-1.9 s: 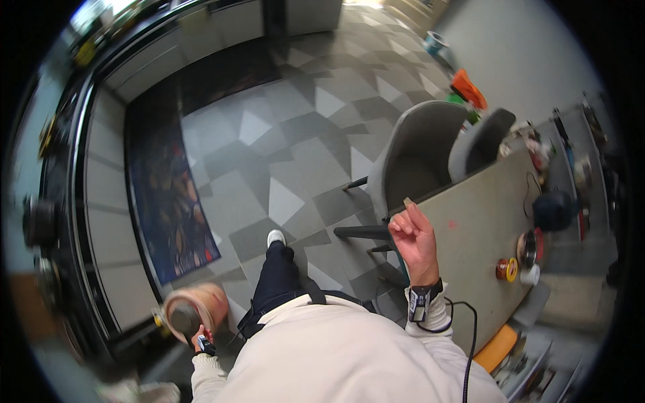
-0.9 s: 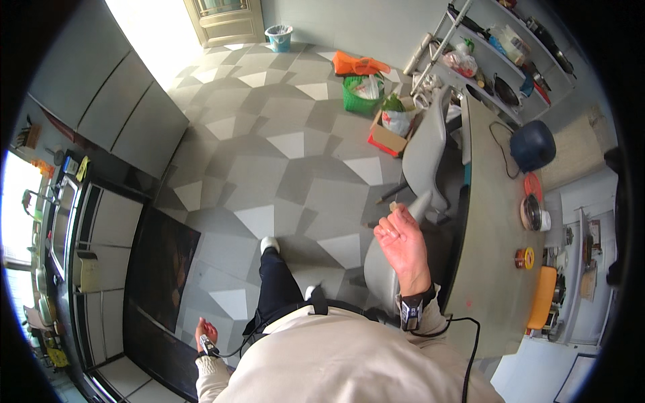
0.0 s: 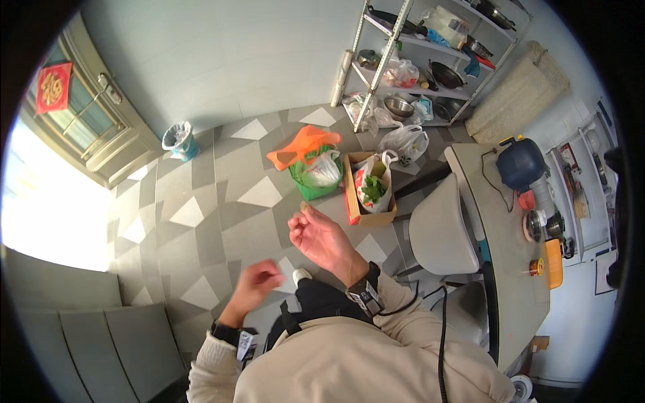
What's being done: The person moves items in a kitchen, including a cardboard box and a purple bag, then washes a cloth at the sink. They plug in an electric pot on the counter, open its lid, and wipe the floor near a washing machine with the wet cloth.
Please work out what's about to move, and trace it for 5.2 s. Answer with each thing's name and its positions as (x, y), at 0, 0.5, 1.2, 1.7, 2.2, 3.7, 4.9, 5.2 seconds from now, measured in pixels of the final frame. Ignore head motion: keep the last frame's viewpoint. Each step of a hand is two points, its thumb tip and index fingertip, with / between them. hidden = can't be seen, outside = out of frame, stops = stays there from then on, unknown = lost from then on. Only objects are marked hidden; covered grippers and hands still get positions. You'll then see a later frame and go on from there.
small tan scrap: (303, 206) (177, 113) (170, 122) hidden hidden hidden hidden hidden
left hand: (280, 280)/(277, 283) (104, 227)/(105, 231) (99, 158)/(97, 161) (105, 142)/(103, 145) (110, 122)/(108, 125) (280, 104)/(275, 105) (309, 77)/(310, 80) (298, 88)/(299, 91)
right hand: (310, 210)/(310, 218) (179, 114)/(180, 114) (169, 122)/(170, 124) (176, 130)/(178, 130) (161, 117)/(167, 116) (283, 197)/(293, 193) (468, 39)/(466, 35) (423, 49)/(424, 48)

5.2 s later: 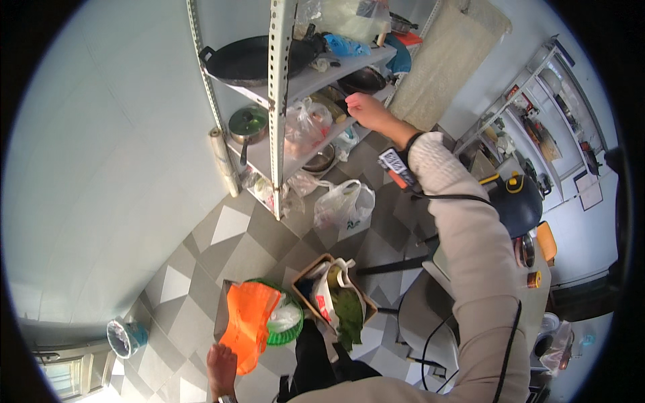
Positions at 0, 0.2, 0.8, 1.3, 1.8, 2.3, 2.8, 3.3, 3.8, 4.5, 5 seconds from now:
small white cloth: (321, 64) (321, 64) (330, 60) (413, 127) outside hidden hidden hidden hidden hidden hidden
left hand: (212, 348)/(215, 352) (207, 360)/(212, 364) (206, 354)/(209, 357) (202, 329)/(206, 335) (272, 357)/(270, 362) outside outside unknown
right hand: (347, 106)/(345, 100) (331, 80)/(330, 77) (332, 63)/(329, 65) (424, 145)/(417, 144) outside unknown

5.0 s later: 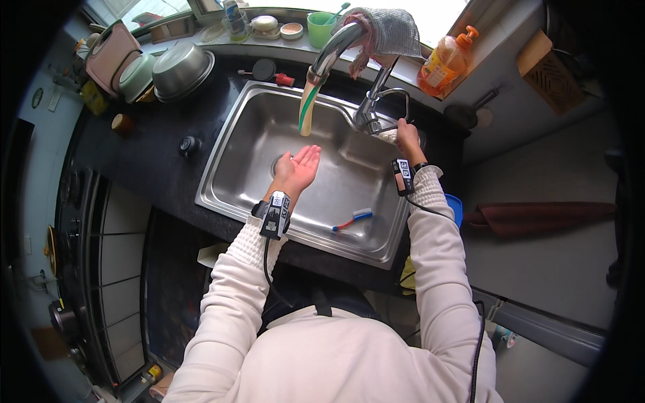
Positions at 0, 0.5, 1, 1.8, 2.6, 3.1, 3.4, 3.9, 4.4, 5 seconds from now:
small white cloth: (393, 136) (350, 145) (301, 152) (317, 165) (313, 157) (309, 155) (304, 156) (304, 163) (312, 162) (301, 149)
left hand: (286, 152)/(309, 147) (307, 137)/(317, 136) (292, 145)/(299, 146) (300, 142)/(299, 145) (300, 140)/(299, 141) (298, 141)/(297, 141) (303, 150)/(303, 155) (298, 139)/(300, 145) (297, 141)/(295, 145) (301, 143)/(301, 144)
right hand: (400, 120)/(395, 135) (359, 129)/(354, 139) (304, 147)/(299, 151) (319, 162)/(321, 159) (318, 142)/(318, 143) (311, 138)/(308, 142) (309, 138)/(310, 141) (308, 147)/(300, 154) (315, 145)/(311, 145) (321, 162)/(315, 154)

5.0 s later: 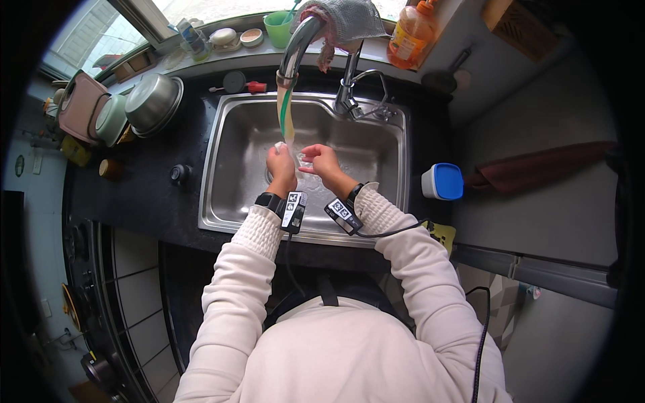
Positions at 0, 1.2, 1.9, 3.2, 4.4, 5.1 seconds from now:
small white cloth: (285, 151) hidden (285, 164) (292, 164) hidden (295, 153)
left hand: (283, 145)/(284, 146) (294, 150)/(306, 155) (278, 150)/(276, 149) (282, 148)/(290, 152) (288, 149)/(299, 155) (278, 162)/(283, 172)
right hand: (307, 159)/(299, 153) (294, 151)/(297, 162) (292, 154)/(294, 158) (298, 146)/(282, 163) (287, 157)/(293, 164) (293, 145)/(289, 145)

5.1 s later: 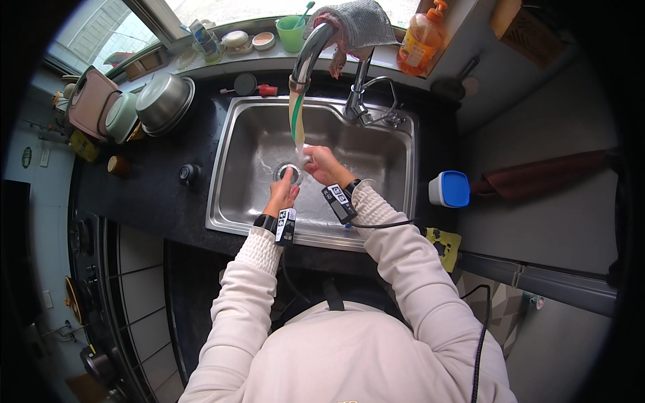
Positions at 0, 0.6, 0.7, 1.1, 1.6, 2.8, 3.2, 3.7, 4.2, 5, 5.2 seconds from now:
small white cloth: (304, 157) (299, 156) (305, 167) (303, 167) (301, 168) (309, 167) (294, 159) (295, 168) hidden hidden hidden
left hand: (287, 165)/(291, 175) (294, 148)/(302, 152) (293, 147)/(302, 151) (304, 151)/(313, 156) (300, 159)/(303, 160) (298, 158)/(303, 159) (289, 150)/(290, 146) (291, 157)/(294, 159) (307, 149)/(312, 153) (297, 166)/(332, 176) (299, 171)/(325, 181)
right hand: (303, 148)/(299, 148) (311, 158)/(308, 165) (311, 153)/(303, 162) (312, 152)/(310, 161) (302, 154)/(295, 155) (314, 143)/(308, 151) (324, 160)/(319, 150) (375, 120)/(394, 115) (356, 154)/(360, 135) (319, 185)/(314, 179) (332, 163)/(330, 165)

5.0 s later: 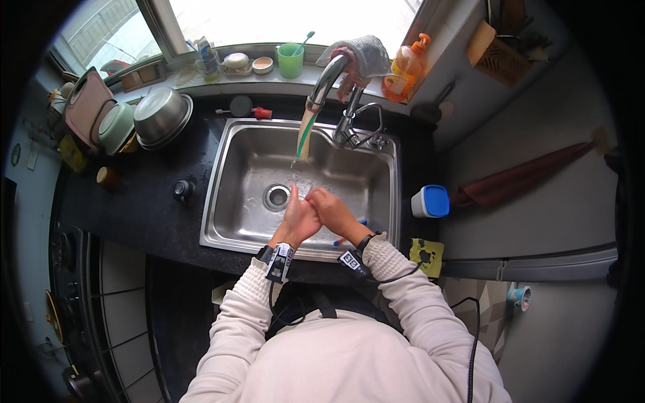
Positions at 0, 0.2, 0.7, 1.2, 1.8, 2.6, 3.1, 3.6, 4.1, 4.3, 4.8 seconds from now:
small white cloth: hidden hidden hidden hidden (371, 144) (367, 202) (361, 199) (362, 204) (373, 156) (303, 220) outside
left hand: (294, 185)/(326, 193) (295, 189)/(318, 199) (287, 196)/(306, 200) (303, 177)/(312, 179) (293, 189)/(302, 189) (302, 194)/(313, 196) (310, 191)/(326, 190) (328, 200)/(326, 185) (304, 257)/(308, 237) (256, 313)/(257, 294) outside
right hand: (314, 202)/(310, 196) (327, 181)/(323, 184) (347, 154)/(341, 164) (360, 166)/(361, 178) (370, 153)/(361, 143) (361, 197)/(357, 193) (357, 202)/(357, 195) (366, 204)/(352, 201) (369, 167)/(347, 159) (298, 227)/(286, 215) outside

